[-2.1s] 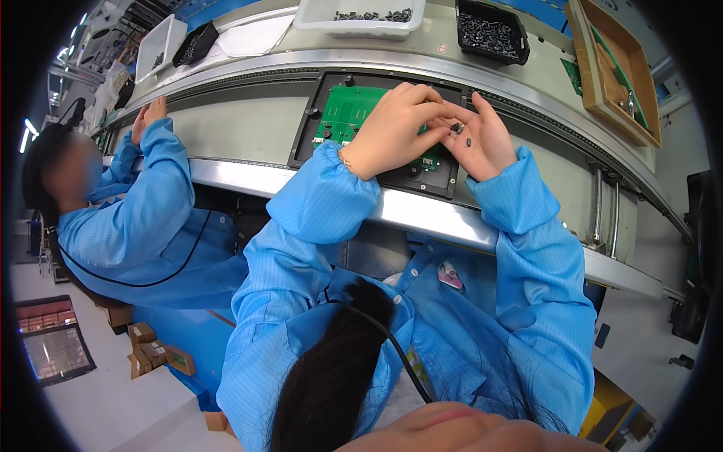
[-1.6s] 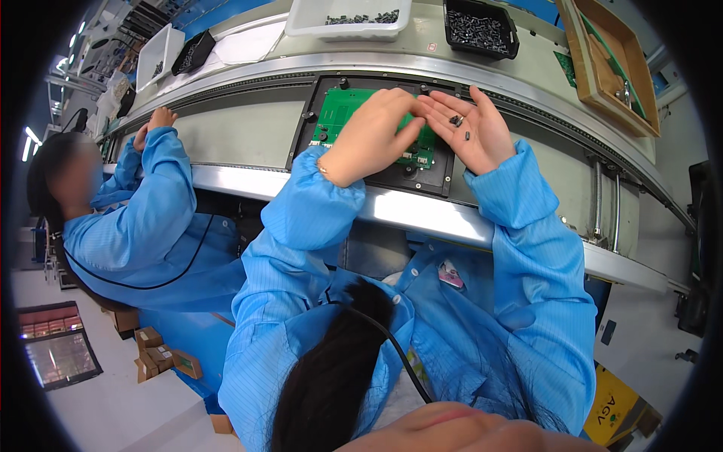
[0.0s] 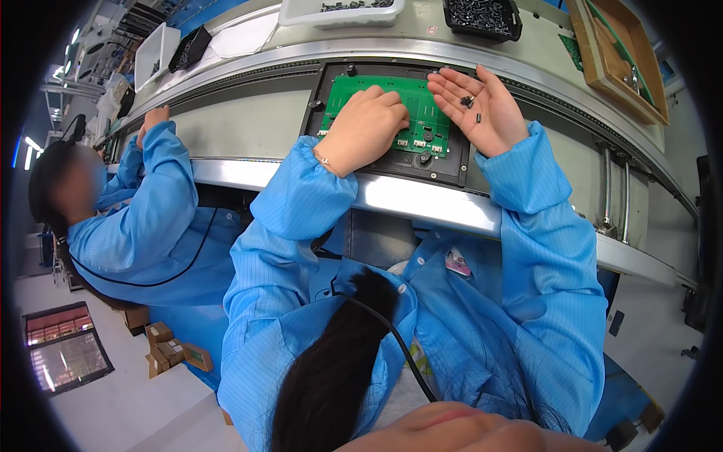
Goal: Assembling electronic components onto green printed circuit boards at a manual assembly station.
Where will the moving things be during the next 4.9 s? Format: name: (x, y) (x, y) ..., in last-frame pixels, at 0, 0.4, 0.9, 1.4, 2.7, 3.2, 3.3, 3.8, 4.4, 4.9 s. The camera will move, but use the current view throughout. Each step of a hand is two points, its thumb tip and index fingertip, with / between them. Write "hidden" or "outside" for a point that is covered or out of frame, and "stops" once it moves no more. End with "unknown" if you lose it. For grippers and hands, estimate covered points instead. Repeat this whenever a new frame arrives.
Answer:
handful of small black components: hidden (467, 101) (466, 101) (474, 116) (466, 101) (464, 103) (464, 102) (466, 100) (467, 100) (473, 96)
left hand: (402, 121)/(400, 118) (406, 122)/(404, 118) (411, 126)/(408, 124) (456, 115)/(460, 109) (390, 124)/(392, 121) (394, 125)/(394, 123) (396, 125)/(395, 124) (396, 126)/(397, 123) (399, 122)/(399, 121) (400, 121)/(400, 119)

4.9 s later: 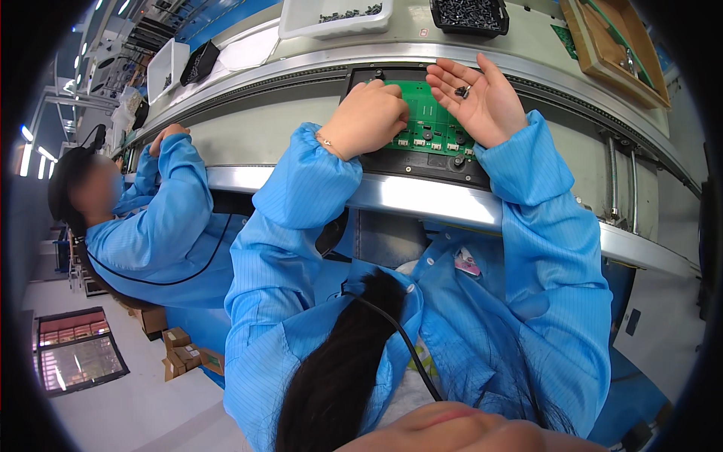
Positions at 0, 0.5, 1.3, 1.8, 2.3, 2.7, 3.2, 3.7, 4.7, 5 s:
handful of small black components: (462, 92) (467, 87) (482, 80) (490, 77) (493, 80) (488, 81) (475, 86) stops
left hand: (395, 122)/(396, 120) (401, 122)/(402, 123) (427, 119)/(428, 122) (445, 130)/(442, 126) (418, 119)/(418, 119) (423, 123)/(422, 121) (460, 91)/(469, 81) (461, 92)/(471, 81) (399, 130)/(402, 127) (402, 128)/(404, 127)

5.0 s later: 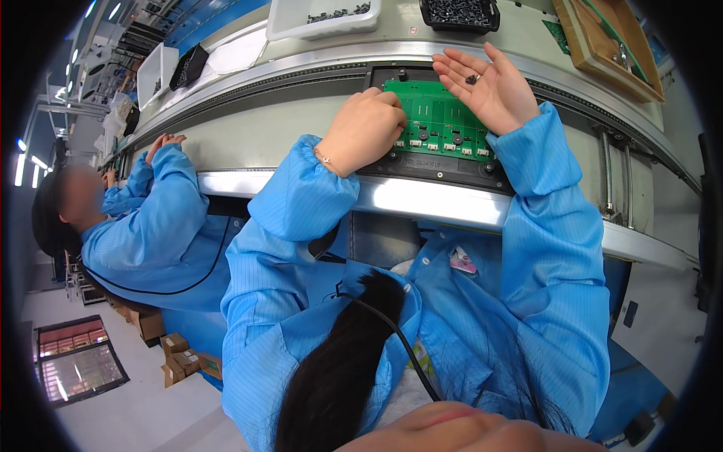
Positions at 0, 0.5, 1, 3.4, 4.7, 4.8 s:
handful of small black components: (472, 79) (509, 62) (534, 61) (525, 62) hidden hidden
left hand: (396, 125)/(397, 124) (402, 127)/(404, 123) (386, 116)/(389, 114) (419, 121)/(417, 119) (348, 64)/(349, 62) (352, 63)/(355, 62)
right hand: (485, 45)/(446, 51) (537, 42)/(491, 28) (549, 40)/(528, 27) (535, 39)/(516, 29) (576, 43)/(574, 58) (545, 59)/(536, 75)

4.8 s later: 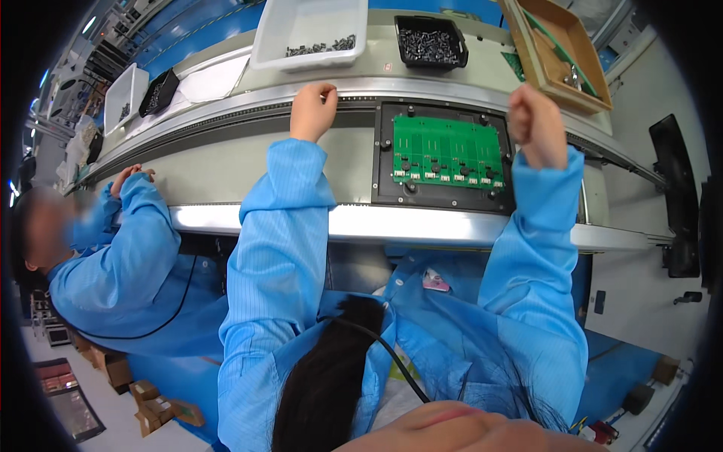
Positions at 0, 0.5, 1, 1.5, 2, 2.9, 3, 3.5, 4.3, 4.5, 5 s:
green circuit board on black carrier: (447, 154) (444, 144) (461, 157) (432, 151) (507, 151) (522, 157) (483, 146) stops
left hand: (334, 94)/(335, 93) (345, 95)/(348, 93) (333, 103)/(334, 100) (240, 121)/(243, 119) (226, 123)/(229, 122) (233, 122)/(237, 119) (234, 123)/(237, 120) (234, 121)/(237, 115) (245, 125)/(248, 122) (240, 120)/(242, 117) (240, 119)/(241, 117)
right hand: (519, 92)/(511, 106) (382, 192)/(388, 191) (411, 198)/(416, 198) (466, 196)/(473, 195) (537, 187)/(544, 187) (557, 182)/(564, 186) (540, 155)/(546, 158) (261, 104)/(252, 116) (263, 106)/(248, 114) (257, 110)/(248, 116) (252, 114)/(247, 117)

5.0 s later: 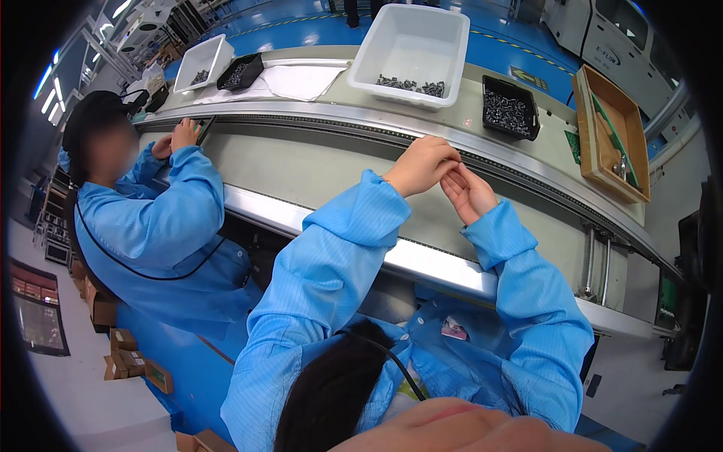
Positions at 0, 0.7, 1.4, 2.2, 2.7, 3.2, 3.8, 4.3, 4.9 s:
left hand: (452, 163)/(455, 161) (457, 166)/(461, 163) (463, 161)/(466, 158) (456, 156)/(460, 140) (453, 152)/(457, 143) (440, 133)/(447, 128) (435, 119)/(442, 119) (441, 130)/(446, 130) (441, 132)/(442, 135)
right hand: (464, 164)/(449, 163) (471, 167)/(465, 172) (497, 66)/(493, 70) (434, 104)/(431, 97) (432, 94)/(428, 93) (441, 73)/(438, 71) (453, 121)/(449, 114) (456, 130)/(451, 125) (452, 135)/(447, 133)

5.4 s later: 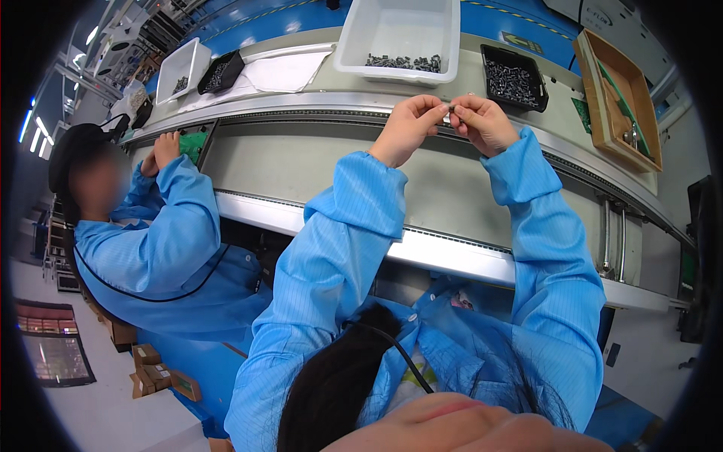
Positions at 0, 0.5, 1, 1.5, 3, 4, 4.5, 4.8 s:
right hand: (455, 108)/(448, 107) (495, 84)/(490, 80) (503, 79)/(501, 75) (469, 101)/(466, 95) (454, 103)/(453, 112) stops

